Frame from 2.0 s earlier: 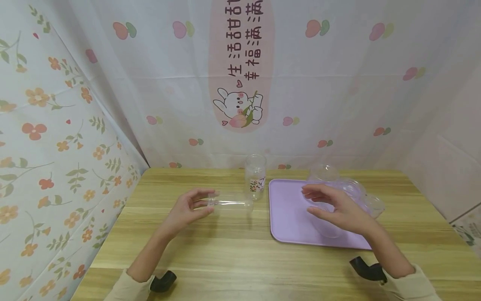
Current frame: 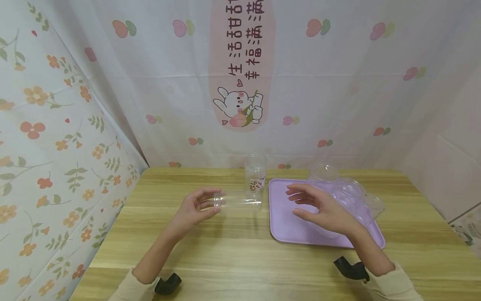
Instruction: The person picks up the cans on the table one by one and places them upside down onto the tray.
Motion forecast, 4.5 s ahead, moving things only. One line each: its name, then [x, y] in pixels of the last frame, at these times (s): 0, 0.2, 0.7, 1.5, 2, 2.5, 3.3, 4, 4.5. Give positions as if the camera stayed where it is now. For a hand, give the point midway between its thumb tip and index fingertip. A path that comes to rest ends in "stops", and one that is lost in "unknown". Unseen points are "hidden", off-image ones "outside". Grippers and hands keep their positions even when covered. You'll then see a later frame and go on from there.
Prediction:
plain clear plastic can: [239, 201] [240, 201] [241, 201] [248, 201] [256, 202] [261, 204] [264, 205] [274, 202] [280, 201]
left hand: [223, 201] [223, 202] [224, 202] [232, 202] [240, 202] [245, 204] [247, 204] [246, 200] [239, 188]
right hand: [293, 201] [293, 201] [294, 202] [290, 202] [284, 203] [279, 204] [280, 205] [290, 203] [296, 199]

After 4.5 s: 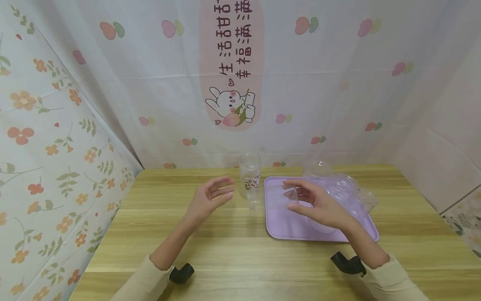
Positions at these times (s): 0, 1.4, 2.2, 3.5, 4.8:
plain clear plastic can: [274, 199] [293, 185] [291, 183] [286, 185] [286, 186]
left hand: [233, 188] [236, 175] [244, 167] [263, 166] [256, 172]
right hand: [289, 197] [299, 183] [296, 177] [285, 178] [284, 180]

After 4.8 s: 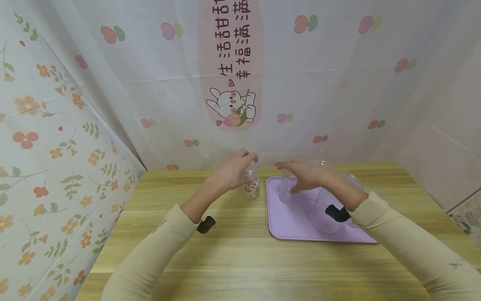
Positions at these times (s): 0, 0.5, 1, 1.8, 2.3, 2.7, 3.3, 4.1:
clear can with floral label: [250, 178] [245, 181] [239, 182] [227, 188] [218, 187] [212, 189] [213, 188] [224, 187]
left hand: [258, 172] [248, 175] [238, 177] [220, 185] [206, 186] [198, 188] [198, 189] [209, 187]
right hand: [286, 180] [287, 179] [287, 178] [302, 173] [316, 173] [325, 174] [326, 177] [317, 178]

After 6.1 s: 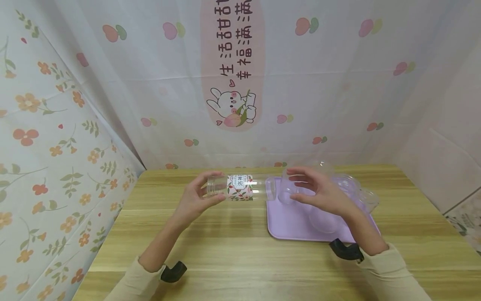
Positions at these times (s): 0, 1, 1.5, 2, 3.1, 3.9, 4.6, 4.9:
clear can with floral label: [240, 187] [245, 188] [248, 189] [249, 190] [255, 190] [274, 182] [283, 183] [288, 187]
left hand: [225, 186] [230, 186] [232, 187] [233, 188] [228, 192] [215, 193] [207, 196] [203, 199]
right hand: [293, 185] [284, 188] [278, 189] [274, 191] [281, 190] [299, 181] [309, 178] [313, 181]

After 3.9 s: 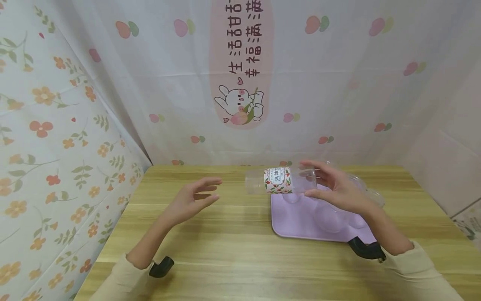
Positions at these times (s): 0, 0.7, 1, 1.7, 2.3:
clear can with floral label: [280, 180] [290, 181] [294, 186] [302, 200] [300, 206]
left hand: [222, 190] [214, 193] [210, 195] [206, 202] [206, 197]
right hand: [306, 179] [316, 176] [319, 180] [313, 191] [306, 194]

